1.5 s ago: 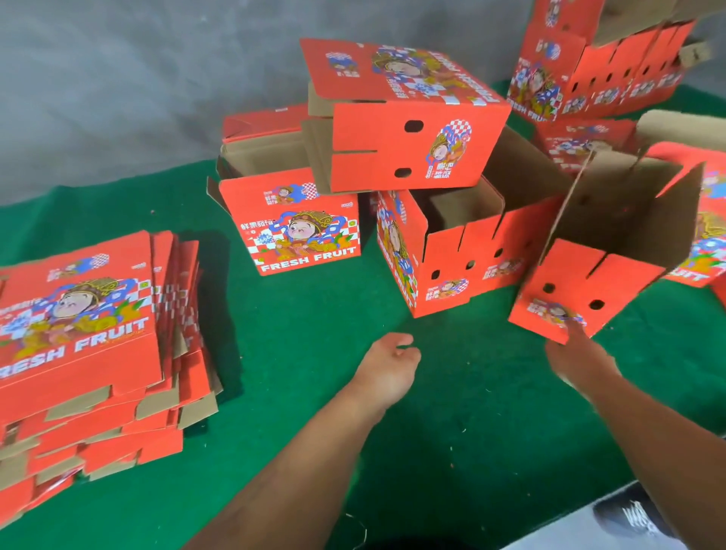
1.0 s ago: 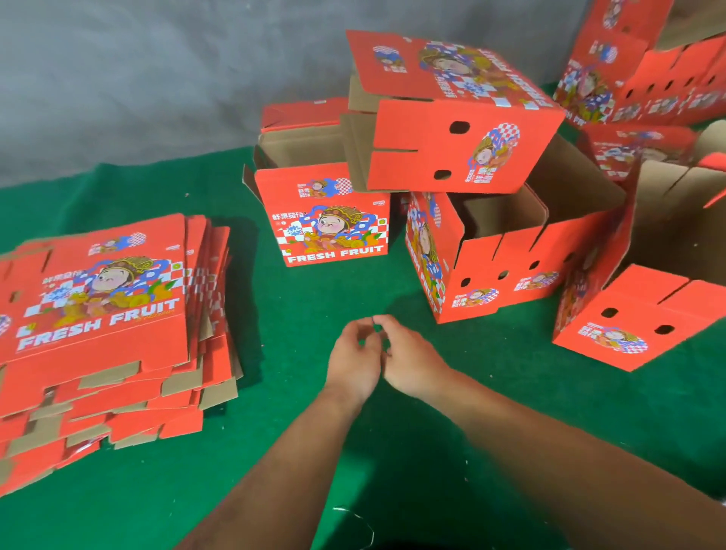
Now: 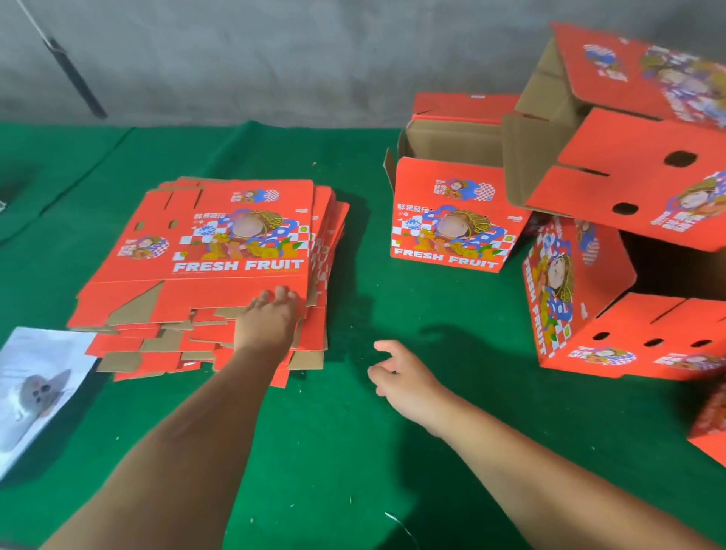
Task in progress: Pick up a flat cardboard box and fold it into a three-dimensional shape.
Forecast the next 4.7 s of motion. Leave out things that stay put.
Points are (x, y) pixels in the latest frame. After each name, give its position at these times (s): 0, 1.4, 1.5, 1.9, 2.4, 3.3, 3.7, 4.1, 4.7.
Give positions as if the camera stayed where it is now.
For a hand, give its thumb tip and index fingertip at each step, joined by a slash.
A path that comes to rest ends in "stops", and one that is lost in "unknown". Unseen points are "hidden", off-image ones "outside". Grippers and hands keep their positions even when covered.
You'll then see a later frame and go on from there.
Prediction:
red cardboard fruit box: (213, 249) (392, 318) (387, 318) (413, 309) (399, 312) (444, 323) (430, 318) (473, 337) (484, 326)
left hand: (278, 314)/(290, 299) (491, 382)/(490, 344) (483, 380)/(463, 338) (309, 333)/(271, 296) (331, 335)/(329, 340) (395, 309)/(451, 347) (328, 313)/(337, 295) (333, 289)/(336, 271) (334, 241)/(361, 276)
right hand: (373, 367)/(374, 344) (474, 391)/(487, 335) (468, 389)/(477, 351) (506, 342)/(525, 332) (451, 374)/(481, 290) (454, 385)/(450, 338) (469, 351)/(451, 313) (546, 348)/(535, 367) (590, 303)/(554, 290)

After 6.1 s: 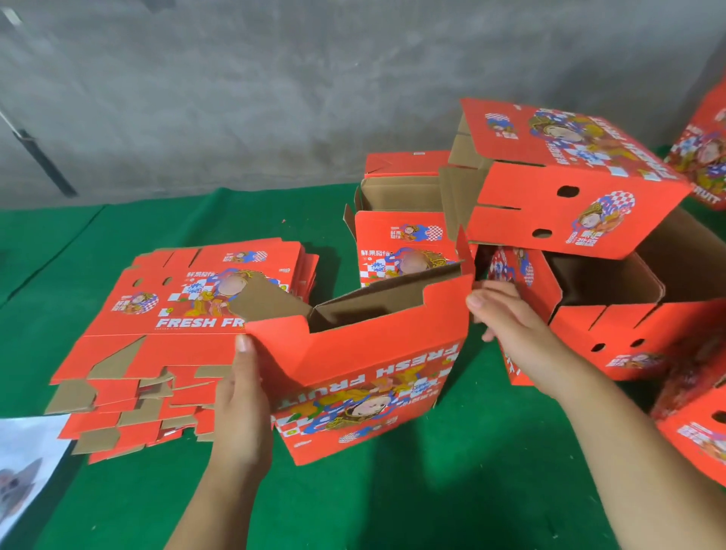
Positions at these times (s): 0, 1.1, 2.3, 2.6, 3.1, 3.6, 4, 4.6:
red cardboard fruit box: (361, 357) (417, 400) (413, 406) (411, 409) (420, 400) (435, 359) (545, 406) (667, 390)
left hand: (246, 340)/(287, 337) (318, 366)/(299, 326) (356, 324)/(350, 323) (374, 366)/(340, 313) (286, 308)/(299, 336) (325, 362)/(323, 334) (432, 361)/(404, 350) (543, 407)/(530, 371)
right hand: (471, 301)/(450, 310) (496, 378)/(520, 323) (486, 368)/(476, 372) (426, 375)/(452, 318) (533, 292)/(514, 293) (497, 411)/(514, 342) (607, 450)/(663, 425) (548, 464)/(653, 438)

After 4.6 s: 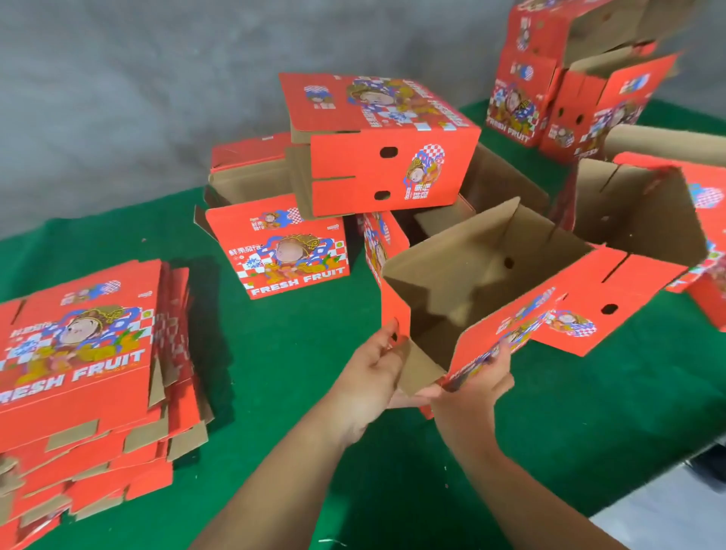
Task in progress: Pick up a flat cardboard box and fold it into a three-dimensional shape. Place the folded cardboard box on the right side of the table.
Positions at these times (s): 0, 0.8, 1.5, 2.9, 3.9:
red cardboard fruit box: (482, 301) (526, 308) stops
red cardboard fruit box: (62, 352) (62, 352) (17, 372) (251, 360) (282, 398)
left hand: (403, 347)/(393, 320) (363, 361)/(364, 348) (141, 431)/(115, 388) (270, 436)/(225, 382) (118, 414)/(118, 415)
right hand: (428, 393)/(494, 341) (383, 356)/(404, 338) (210, 402)/(220, 386) (346, 377)/(330, 334) (418, 307)/(388, 310)

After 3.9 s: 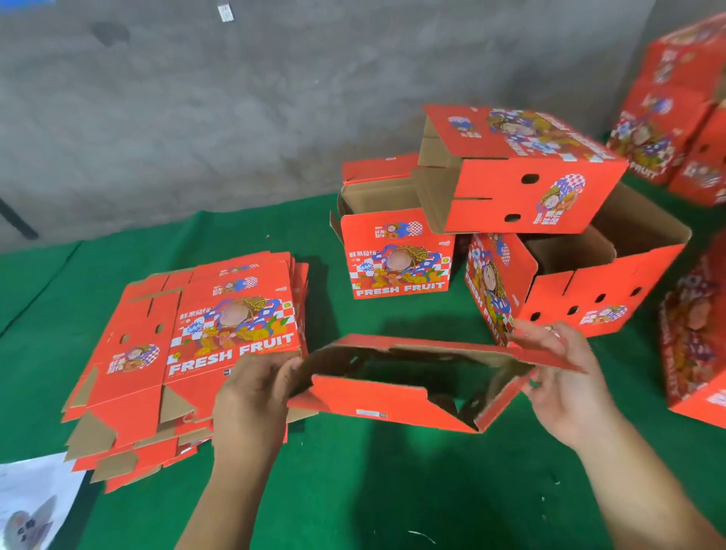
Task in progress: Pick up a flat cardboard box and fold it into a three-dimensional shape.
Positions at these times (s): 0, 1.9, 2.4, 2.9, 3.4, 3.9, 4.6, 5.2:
red cardboard fruit box: (420, 380) (381, 383) (404, 344) (405, 366) (402, 369) (405, 358) (401, 347) (397, 358)
left hand: (296, 363)/(301, 363) (281, 323)/(311, 323) unknown
right hand: (552, 323)/(514, 323) (522, 356)/(519, 359) (466, 302)/(456, 306) (510, 268)/(481, 273) (422, 378)/(408, 343) (416, 361)/(424, 295) (429, 340)/(477, 274) (445, 299)/(458, 283)

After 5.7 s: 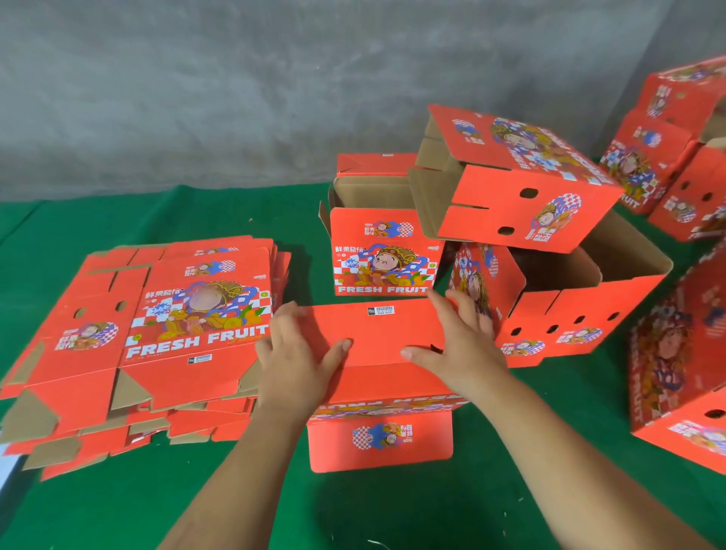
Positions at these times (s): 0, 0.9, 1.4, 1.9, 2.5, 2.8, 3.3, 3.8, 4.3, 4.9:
red cardboard fruit box: (378, 374) (385, 337) (392, 312) (390, 363) (410, 384) (410, 375) (411, 367) (414, 360) (401, 306) (401, 271)
left hand: (346, 338)/(306, 315) (283, 318)/(271, 284) (295, 349)/(309, 339) (315, 355)/(302, 338) (366, 379)/(366, 358) (361, 369)/(344, 342) (378, 358)/(337, 314) (331, 311)/(347, 324) (337, 281)/(343, 284) (354, 249)/(327, 264)
right hand: (403, 349)/(427, 289) (477, 283)/(488, 292) (462, 359)/(457, 330) (418, 366)/(424, 365) (412, 370)/(455, 330) (449, 343)/(445, 323) (431, 411)/(501, 362) (491, 361)/(498, 346) (448, 288)/(463, 270) (446, 243)/(467, 253)

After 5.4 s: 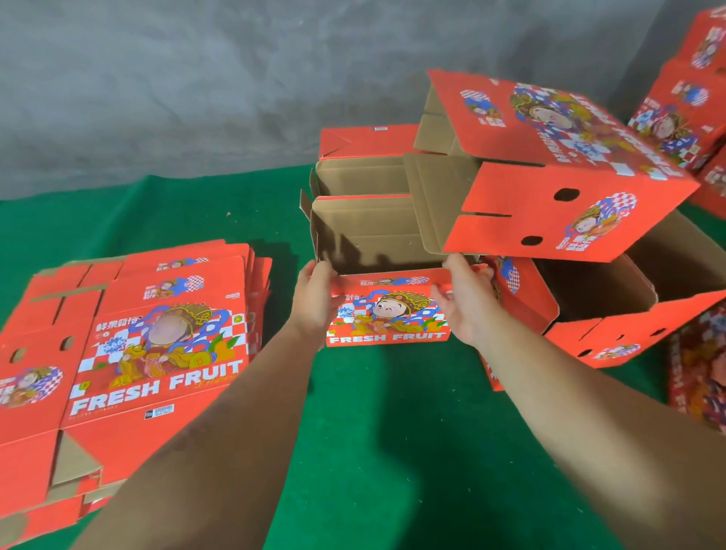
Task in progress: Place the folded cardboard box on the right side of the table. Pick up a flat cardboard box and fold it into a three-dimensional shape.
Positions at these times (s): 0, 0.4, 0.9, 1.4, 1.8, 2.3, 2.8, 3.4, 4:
red cardboard fruit box: (113, 365) (113, 365) (124, 371) (183, 358) (296, 341) (342, 383) (318, 412) (398, 472) (377, 487)
left hand: (331, 272)/(336, 271) (329, 297)/(311, 295) (221, 408)/(199, 380) (211, 435)/(211, 408) (172, 442)/(180, 435) (178, 466)/(212, 431) (134, 498)/(177, 494) (190, 495)/(243, 456) (304, 471)/(327, 481)
right hand: (443, 259)/(456, 264) (364, 298)/(399, 303) (220, 399)/(217, 386) (288, 369)/(283, 362) (427, 387)/(414, 364) (465, 388)/(476, 328) (431, 429)/(436, 360) (466, 407)/(503, 348) (430, 454)/(478, 363)

